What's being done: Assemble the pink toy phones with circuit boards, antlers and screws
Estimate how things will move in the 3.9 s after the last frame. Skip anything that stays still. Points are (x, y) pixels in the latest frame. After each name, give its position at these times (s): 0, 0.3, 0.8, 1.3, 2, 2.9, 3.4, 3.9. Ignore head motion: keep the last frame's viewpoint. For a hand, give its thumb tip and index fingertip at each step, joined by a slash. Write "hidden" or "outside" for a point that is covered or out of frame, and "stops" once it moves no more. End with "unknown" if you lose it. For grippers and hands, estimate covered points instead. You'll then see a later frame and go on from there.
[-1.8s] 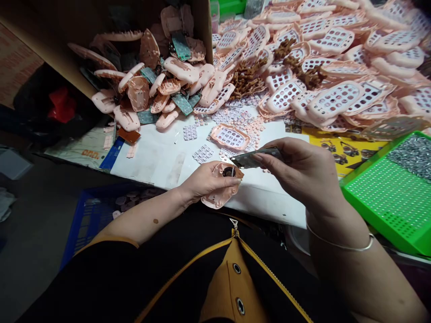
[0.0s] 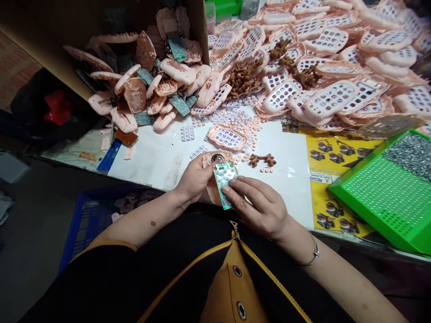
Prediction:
green circuit board: (226, 183) (223, 181) (226, 176) (236, 169) (223, 182) (222, 185) stops
left hand: (227, 160)/(224, 157) (228, 169)/(225, 159) (224, 165)/(225, 160) (226, 166)/(227, 165) (227, 169)/(223, 159) (222, 174)/(228, 164) (229, 178)/(232, 173) (232, 180)/(234, 168)
right hand: (232, 199)/(222, 192) (230, 197)/(219, 189) (233, 189)/(222, 179) (242, 178)/(235, 168) (229, 196)/(222, 188) (220, 205)/(218, 186) (216, 206)/(223, 169) (215, 201)/(225, 168)

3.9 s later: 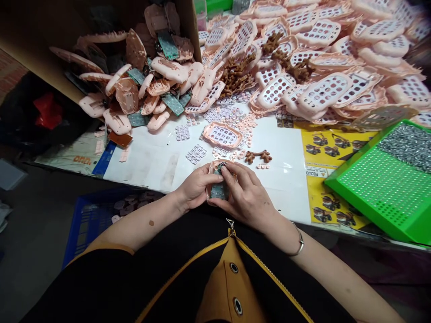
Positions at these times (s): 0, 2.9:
pink phone back shell: (216, 183) (327, 207)
green circuit board: (218, 187) (327, 207)
left hand: (227, 178)/(229, 166) (358, 215)/(340, 200)
right hand: (212, 200)/(220, 167) outside

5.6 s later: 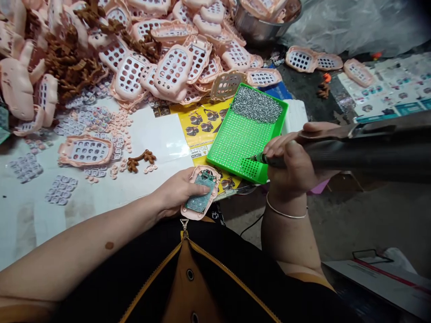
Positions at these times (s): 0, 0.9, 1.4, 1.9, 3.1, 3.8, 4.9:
electric screwdriver: hidden (346, 171) (313, 245) (313, 264) (307, 246) (311, 261) (308, 244)

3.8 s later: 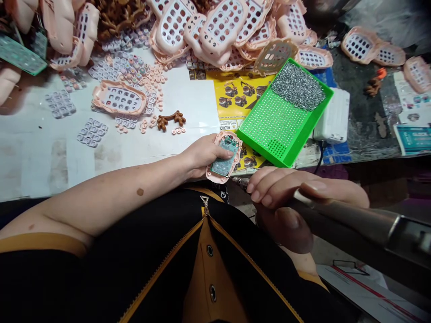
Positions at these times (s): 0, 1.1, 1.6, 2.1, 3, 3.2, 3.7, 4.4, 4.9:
pink phone back shell: (224, 157) (224, 159) (216, 162) (98, 158) (87, 164) (92, 164) (107, 170) (123, 168) (119, 175)
green circuit board: (224, 159) (224, 160) (215, 164) (104, 161) (80, 167) (81, 167) (104, 172) (123, 171) (119, 177)
electric screwdriver: (343, 226) (345, 211) hidden hidden hidden (281, 173) stops
brown plastic antlers: (171, 120) (171, 120) (171, 120) (171, 120) (166, 120) (148, 135) (155, 124) (145, 137) (146, 145)
left hand: (235, 158)/(238, 146) (235, 160)/(237, 147) (227, 162)/(231, 150) (129, 153)/(142, 144) (119, 163)/(138, 148) (128, 166)/(143, 148) (138, 166)/(151, 150) (148, 168)/(156, 152) (143, 174)/(154, 162)
right hand: (274, 216)/(293, 202) (268, 203)/(278, 187) unknown

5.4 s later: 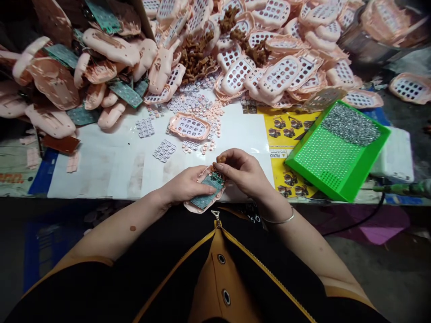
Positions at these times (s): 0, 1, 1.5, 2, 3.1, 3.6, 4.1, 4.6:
pink phone back shell: (205, 190) (185, 183) (125, 159) (125, 144) (124, 155) stops
green circuit board: (205, 192) (183, 185) (122, 160) hidden (124, 154) stops
brown plastic antlers: (217, 168) (202, 160) (129, 135) (135, 134) stops
pink phone front shell with keyholes: (189, 127) (189, 127) (189, 127) (189, 127) (187, 116) (201, 135) (199, 134) (205, 139)
left hand: (219, 192)/(219, 181) (196, 183)/(201, 171) (134, 154)/(130, 146) (141, 141)/(134, 133) (196, 116)/(197, 95) (196, 130)/(208, 115) (196, 128)/(208, 114) (205, 140)/(220, 131)
right hand: (215, 165)/(218, 162) (232, 155)/(225, 146) (227, 170)/(226, 169) (216, 145)/(215, 140) (226, 140)/(224, 116) (231, 155)/(232, 159) (238, 158)/(229, 155) (227, 149)/(217, 146)

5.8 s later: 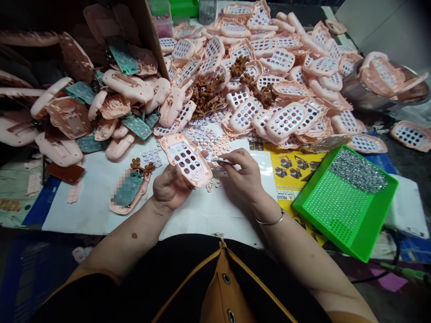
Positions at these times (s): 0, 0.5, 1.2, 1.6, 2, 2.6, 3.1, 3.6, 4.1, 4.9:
pink phone front shell with keyholes: (186, 160) (198, 169) (213, 185) (201, 177) (205, 179) (209, 180) (205, 179) (201, 178) (206, 184) (277, 174)
white keypad button sheet: (217, 164) (235, 159) (231, 172) (225, 168) (246, 149) (218, 168) (205, 177) (200, 175) (206, 183) (279, 170)
left hand: (179, 164)/(189, 139) (192, 181)/(204, 155) (210, 200)/(222, 183) (192, 183)/(209, 157) (198, 191)/(216, 164) (201, 189)/(217, 174) (204, 193)/(214, 177) (191, 184)/(211, 165) (198, 203)/(215, 182) (216, 183)/(221, 175)
right hand: (223, 162)/(216, 158) (243, 168)/(235, 173) (227, 166)/(228, 160) (230, 173)/(218, 167) (252, 147)/(250, 145) (232, 176)/(224, 167) (217, 198)/(208, 185) (215, 200)/(198, 186) (210, 212)/(199, 196) (274, 190)/(268, 177)

